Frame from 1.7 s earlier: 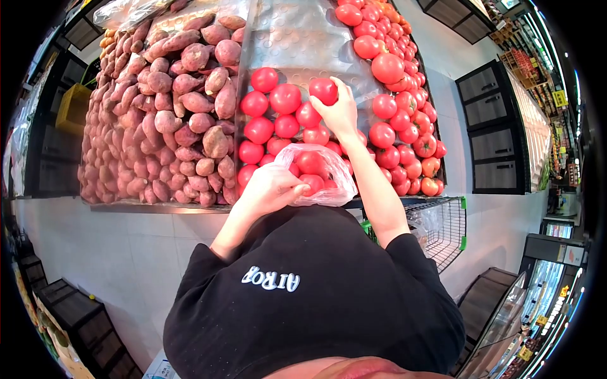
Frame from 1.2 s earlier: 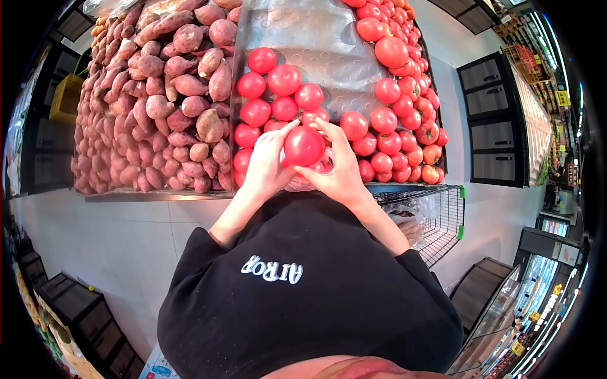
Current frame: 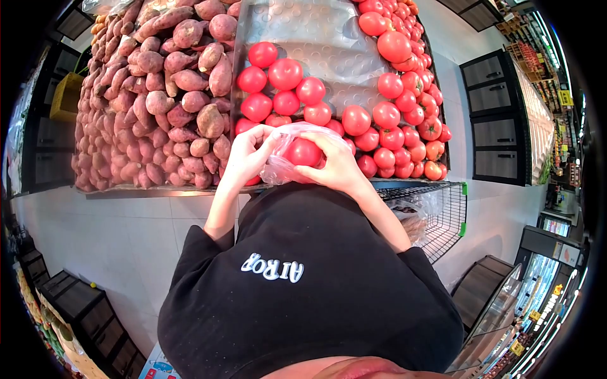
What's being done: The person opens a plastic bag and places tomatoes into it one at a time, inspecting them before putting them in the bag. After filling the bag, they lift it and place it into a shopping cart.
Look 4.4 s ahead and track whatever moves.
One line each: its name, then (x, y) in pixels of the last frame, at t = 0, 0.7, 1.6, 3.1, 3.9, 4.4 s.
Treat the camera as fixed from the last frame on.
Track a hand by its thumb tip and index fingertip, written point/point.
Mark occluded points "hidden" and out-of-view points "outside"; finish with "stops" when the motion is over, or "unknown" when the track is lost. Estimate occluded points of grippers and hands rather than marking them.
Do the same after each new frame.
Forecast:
clear plastic bag: (299, 154) (301, 150) (304, 150) (310, 148) (309, 157) (314, 162)
red tomato: (303, 153) (313, 143) hidden hidden hidden hidden
red tomato: (311, 91) (311, 91) (333, 119) (312, 157) hidden hidden
left hand: (278, 136)/(281, 136) (273, 127)/(277, 119) (276, 135)/(268, 114) (303, 189)/(305, 184) (278, 141)/(272, 142) (301, 155)/(298, 116)
right hand: (299, 167)/(304, 135) (329, 139)/(328, 133) (320, 141)/(341, 95) (308, 170)/(301, 154) (355, 135)/(351, 107) (349, 151)/(356, 106)

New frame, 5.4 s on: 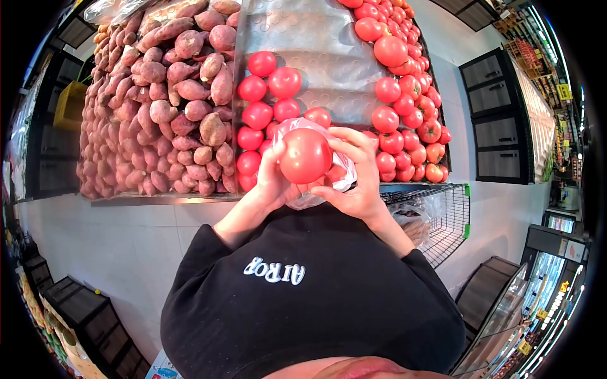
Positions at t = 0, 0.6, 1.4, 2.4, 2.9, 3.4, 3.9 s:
clear plastic bag: (318, 175) (310, 169) (303, 158) (307, 165) (308, 161) (307, 152) (328, 133)
large red tomato: (305, 155) (349, 146) (309, 148) (305, 148) (306, 146) (312, 142) (332, 144)
red tomato: (318, 117) (318, 117) (318, 117) (316, 118) (325, 112) (368, 185) (396, 148)
left hand: (274, 136)/(325, 145) (303, 151)/(308, 136) (287, 118)/(290, 119) (285, 134)/(287, 119) (284, 165)/(275, 135) (284, 140)/(285, 122) (301, 103)/(307, 87)
right hand: (312, 186)/(330, 142) (351, 168)/(354, 125) (325, 170)/(324, 147) (315, 125)/(326, 108) (317, 113)/(328, 101) (371, 179)/(352, 169) (409, 133)/(371, 127)

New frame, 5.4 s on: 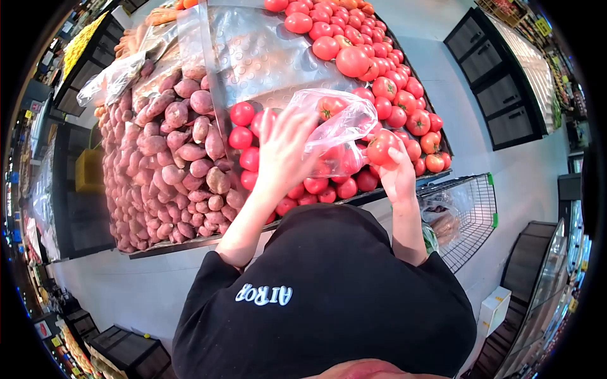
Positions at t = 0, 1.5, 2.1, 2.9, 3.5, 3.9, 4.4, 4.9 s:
clear plastic bag: (334, 131) (337, 124) (331, 137) (328, 138) (332, 134) (344, 123) stops
red tomato: (383, 148) (340, 139) (326, 128) stops
red tomato: (243, 114) (243, 114) (243, 114) (243, 114) (240, 106) (336, 146) (341, 144) (342, 150)
left hand: (318, 142)/(311, 111) (328, 168)/(314, 132) (302, 142)/(286, 125) (270, 134)/(255, 119) (250, 105)/(233, 96) (325, 140)/(328, 122) (339, 167)/(321, 130) (348, 171)/(325, 134)
right hand: (391, 147)/(384, 131) (357, 127)/(330, 136) (324, 142)/(327, 113) (343, 143)/(341, 135) (343, 155)/(342, 148) (333, 170)/(333, 137) (342, 166)/(338, 123) (362, 130)/(326, 153)

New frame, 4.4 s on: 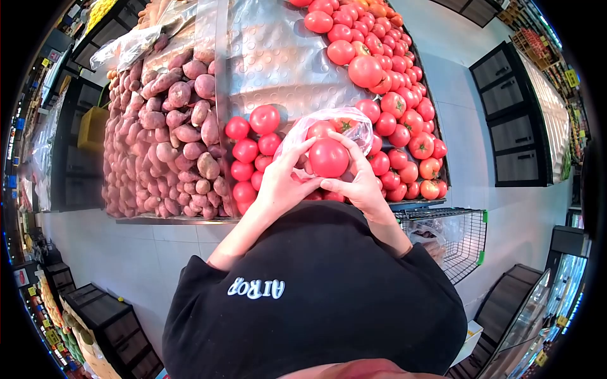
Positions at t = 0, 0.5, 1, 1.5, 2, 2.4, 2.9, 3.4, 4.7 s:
clear plastic bag: (332, 135) (332, 135) (327, 146) (319, 146) (320, 147) (318, 143) (317, 145) (321, 143) (320, 138)
red tomato: (328, 157) (330, 163) (353, 147) (315, 140) (317, 134) stops
red tomato: (237, 128) (237, 128) (237, 128) (237, 128) (237, 128) (237, 128) (238, 127) (235, 124) (336, 159)
left hand: (323, 179)/(313, 138) (331, 185)/(316, 143) (304, 152)/(291, 126) (288, 122)/(295, 122) (287, 126)/(301, 125) (279, 126)/(291, 130) (245, 137)/(235, 117) (247, 125)/(230, 104) (321, 178)/(317, 146)
right hand: (323, 180)/(330, 136) (355, 146)/(314, 162) (360, 144)/(351, 134) (310, 156)/(318, 123) (318, 139)/(323, 120) (308, 150)/(304, 138) (331, 163)/(328, 158) (332, 169)/(328, 163) (328, 176)/(335, 137)

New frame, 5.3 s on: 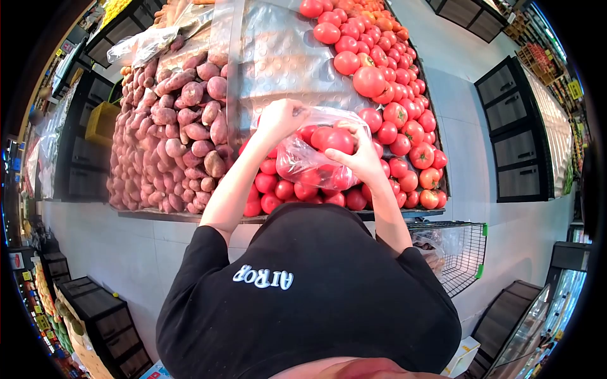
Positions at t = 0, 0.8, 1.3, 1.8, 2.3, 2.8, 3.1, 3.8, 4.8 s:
clear plastic bag: (318, 147) (321, 147) (315, 140) (314, 139) (311, 129) (315, 141) (319, 142) (319, 143) (305, 124)
red tomato: (338, 142) (319, 136) hidden hidden hidden hidden hidden hidden hidden
large red tomato: (271, 122) (271, 122) (271, 122) (260, 120) (313, 161) (344, 150) (354, 127) (323, 115) hidden
left hand: (308, 112)/(301, 107) (278, 141)/(280, 135) (273, 137)/(265, 110) (270, 133)/(247, 106) (288, 142)/(317, 162) (317, 131)/(315, 119) (311, 149)/(310, 140) (296, 142)/(295, 138) (295, 145)/(288, 143)
right hand: (327, 152)/(342, 125) (345, 154)/(348, 154) (334, 164)/(337, 164) (332, 168)/(334, 168) (305, 179)/(313, 137) (338, 157)/(347, 135) (345, 133)/(363, 112) (332, 120)/(335, 112) (344, 70)/(337, 70)

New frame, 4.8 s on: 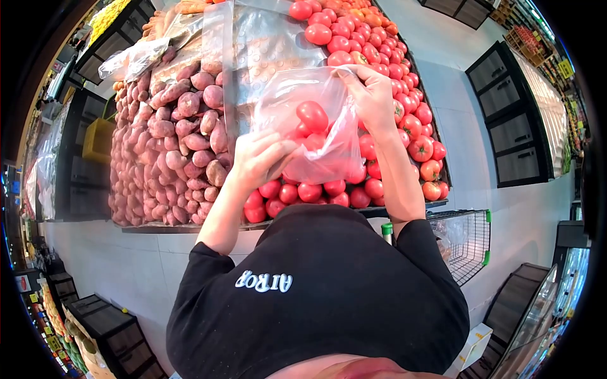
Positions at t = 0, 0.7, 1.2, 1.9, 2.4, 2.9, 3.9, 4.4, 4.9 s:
clear plastic bag: (308, 128) (285, 182) (288, 166) (278, 163) (281, 160) (270, 153) (270, 153) (270, 153) (277, 162)
red tomato: (367, 118) (367, 118) (367, 118) (367, 118) (365, 118) (318, 135) (302, 170) (312, 155) (327, 136)
left hand: (299, 149)/(292, 147) (298, 229)/(288, 224) (304, 208)/(294, 205) (272, 169)/(266, 173) (264, 169)/(259, 170) (289, 167)/(275, 129) (296, 185)/(293, 156) (302, 184)/(291, 147) (289, 192)/(288, 179)
right hand: (341, 71)/(334, 72) (313, 163)/(308, 161) (328, 153)/(323, 147) (313, 140)/(312, 132) (358, 132)/(365, 108) (314, 157)/(330, 107) (324, 170)/(295, 162) (304, 180)/(329, 134) (321, 149)/(333, 120)

